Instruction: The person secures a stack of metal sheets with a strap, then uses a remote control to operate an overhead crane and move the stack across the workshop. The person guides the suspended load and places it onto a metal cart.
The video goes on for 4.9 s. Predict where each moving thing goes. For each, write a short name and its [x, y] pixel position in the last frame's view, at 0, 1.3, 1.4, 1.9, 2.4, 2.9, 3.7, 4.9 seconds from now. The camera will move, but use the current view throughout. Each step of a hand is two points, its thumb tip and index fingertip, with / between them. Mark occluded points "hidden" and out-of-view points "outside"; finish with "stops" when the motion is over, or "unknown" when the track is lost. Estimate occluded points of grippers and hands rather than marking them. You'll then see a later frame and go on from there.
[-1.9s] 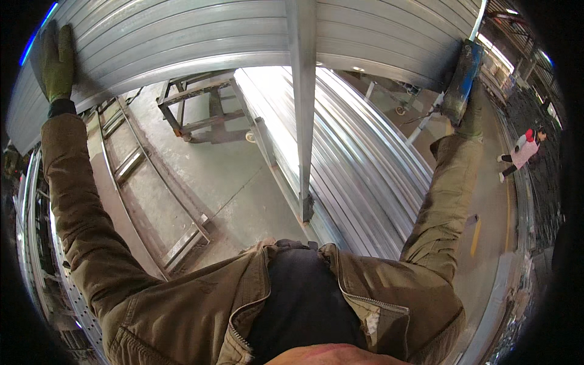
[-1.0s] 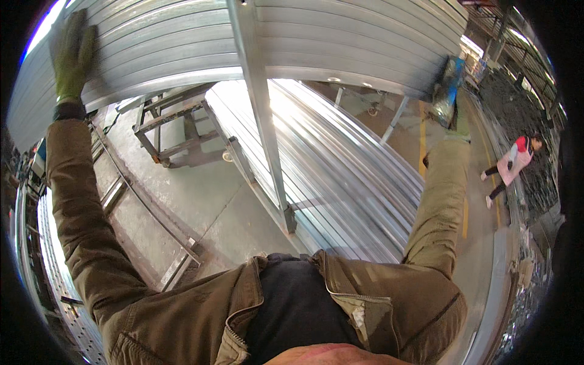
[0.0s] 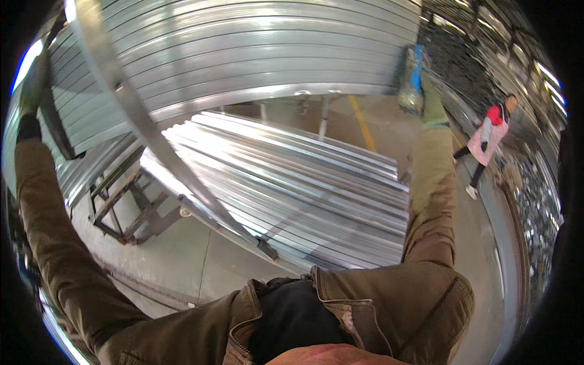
bundle of silver metal tubes: [219, 55] [246, 55] [247, 57] [236, 80] [185, 119] [187, 152] [202, 155] [211, 138]
blue crane remote control: [412, 78] [413, 83] [411, 86] [403, 145] [423, 203] [418, 243] [362, 265] [286, 282]
dark gray lifting strap: [57, 123] [149, 81] [149, 82] [136, 92] [140, 104] [131, 132] [132, 135] [152, 121]
left hand: [42, 72]/[40, 60] [129, 114]/[120, 98] [130, 115]/[122, 99] [138, 91]/[127, 83] [127, 66]/[129, 63] [119, 102]/[116, 92] [121, 109]/[121, 103] [136, 99]/[137, 89]
right hand: [422, 73]/[412, 70] [430, 59]/[412, 58] [431, 63]/[413, 62] [426, 125]/[410, 118] [446, 190]/[439, 177] [430, 245]/[423, 230] [367, 267]/[373, 256] [285, 281]/[299, 273]

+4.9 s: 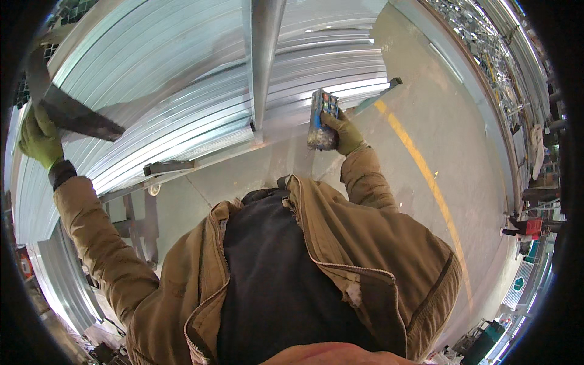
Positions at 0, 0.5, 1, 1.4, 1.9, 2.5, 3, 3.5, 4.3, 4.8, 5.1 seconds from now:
bundle of silver metal tubes: [146, 64] [167, 34] outside [204, 4] [245, 4] [216, 22] [198, 20] [196, 30] [193, 43] stops
blue crane remote control: [322, 120] [329, 131] [357, 127] [361, 119] [353, 94] [357, 67] [358, 13] [347, 20] [369, 104] [365, 87] [371, 92]
dark gray lifting strap: [73, 111] [117, 47] outside outside outside [183, 7] [157, 4] [151, 19] [168, 29] [173, 26] [179, 28]
left hand: [42, 109]/[36, 102] [89, 40]/[73, 39] outside outside outside outside [162, 3]/[142, 4] [166, 6]/[148, 5] [181, 19]/[163, 16] [183, 21]/[167, 19] [183, 19]/[169, 17]
right hand: [324, 115]/[323, 105] [331, 126]/[331, 111] [367, 116]/[362, 108] [371, 109]/[364, 100] [372, 77]/[355, 76] [372, 47]/[355, 46] [371, 19]/[356, 16] outside [383, 79]/[371, 78] [380, 78]/[368, 78] [383, 81]/[373, 80]

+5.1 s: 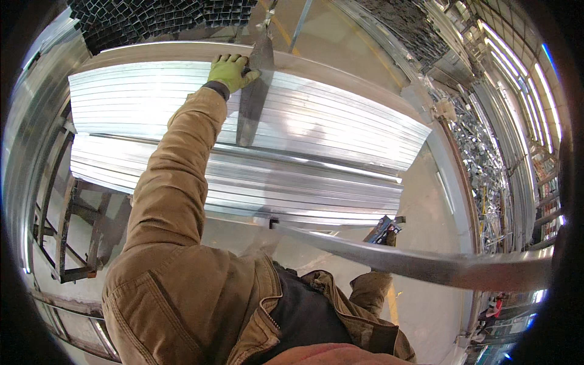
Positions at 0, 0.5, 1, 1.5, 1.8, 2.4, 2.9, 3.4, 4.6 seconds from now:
bundle of silver metal tubes: [255, 102] [249, 104] [234, 104] [239, 103] [234, 99] stops
blue crane remote control: [381, 232] [376, 241] [345, 231] [300, 214] [266, 201] [292, 72] [341, 73] [367, 96] hidden
dark gray lifting strap: [255, 91] [255, 89] [256, 83] [251, 81] [245, 74] [245, 74] outside [295, 3] outside
left hand: [258, 73]/[244, 58] [259, 76]/[248, 62] [267, 79]/[256, 69] [257, 69]/[256, 60] [250, 31]/[247, 18] outside outside [275, 11]/[289, 4] outside
right hand: [397, 228]/[387, 220] [391, 232]/[386, 226] [337, 239]/[335, 235] [279, 249]/[282, 241] [261, 206]/[272, 193] [306, 69]/[325, 44] [375, 69]/[385, 41] [433, 103]/[433, 52] unknown

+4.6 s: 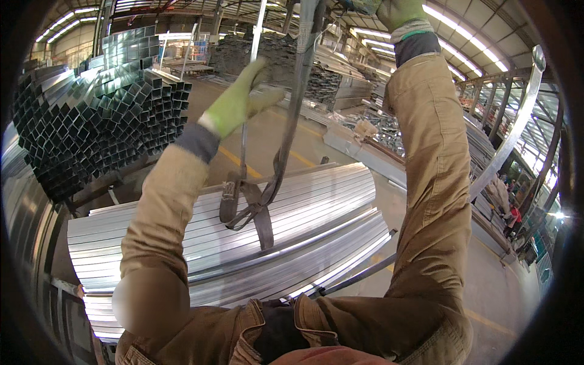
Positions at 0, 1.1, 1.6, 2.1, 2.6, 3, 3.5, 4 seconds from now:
blue crane remote control: [360, 5] [342, 95] [310, 265] [339, 278] [369, 259] [375, 265] [388, 267] [386, 260]
dark gray lifting strap: [281, 160] [252, 177] [251, 197] [270, 257] [273, 263] [278, 264] [280, 256] [284, 216]
left hand: [280, 96]/[262, 66] [209, 48]/[213, 47] [276, 251]/[264, 237] [236, 155]/[230, 153] [248, 177]/[244, 185] [249, 184]/[246, 189] [249, 176]/[252, 177] [256, 182]/[258, 180]
right hand: outside [364, 83]/[345, 68] [321, 244]/[299, 242] [346, 256]/[334, 254] [377, 237]/[373, 230] [392, 239]/[383, 234] [406, 246]/[402, 234] [394, 235]/[397, 226]

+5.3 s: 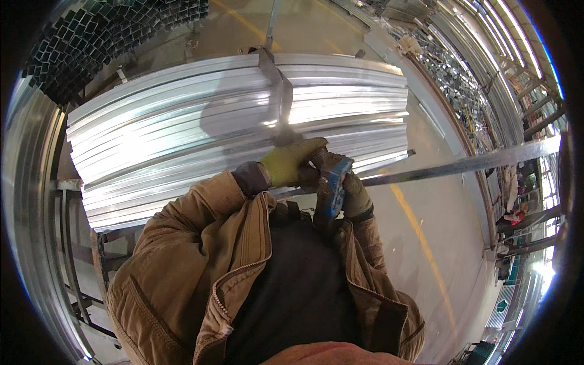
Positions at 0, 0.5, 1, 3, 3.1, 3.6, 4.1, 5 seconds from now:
blue crane remote control: [332, 190] [329, 188] [320, 177] [323, 174] [322, 175] [325, 173] [324, 178] [334, 194]
dark gray lifting strap: [285, 114] [284, 96] outside outside outside outside [309, 5] [309, 150]
left hand: [315, 177]/[325, 137] [299, 150]/[315, 130] unknown
right hand: [345, 172]/[328, 166] [349, 172]/[326, 162] [330, 157]/[317, 147] [326, 160]/[319, 153] [326, 159]/[319, 153] [326, 164]/[319, 153] [333, 166]/[322, 162] [355, 175]/[339, 174]

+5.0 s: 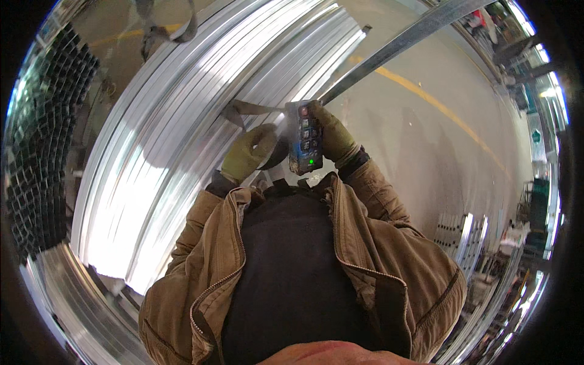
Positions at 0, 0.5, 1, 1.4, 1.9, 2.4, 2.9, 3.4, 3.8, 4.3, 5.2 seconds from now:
blue crane remote control: [306, 137] [310, 145] [309, 143] [298, 130] [298, 121] [304, 137] [311, 156] [319, 168] [318, 166] [298, 154] [308, 162]
dark gray lifting strap: [251, 109] [258, 119] [254, 120] [245, 111] [246, 109] [250, 113] [261, 124] [264, 130] stops
left hand: [271, 141]/[270, 125] [321, 168]/[308, 138] [310, 148]/[303, 137] [298, 129]/[292, 123] [297, 120]/[290, 113] [308, 139]/[301, 130] [312, 162]/[300, 144] [216, 154]/[183, 142] [153, 121]/[128, 113] [144, 110]/[122, 106] [139, 110]/[118, 108]
right hand: [314, 103]/[298, 111] [319, 116]/[303, 119] [316, 116]/[301, 118] [302, 103]/[290, 107] [302, 95]/[290, 99] [316, 112]/[299, 114] [319, 134]/[308, 127] [330, 137]/[314, 138] [328, 137]/[315, 138] [308, 125]/[296, 128] [315, 134]/[303, 135]

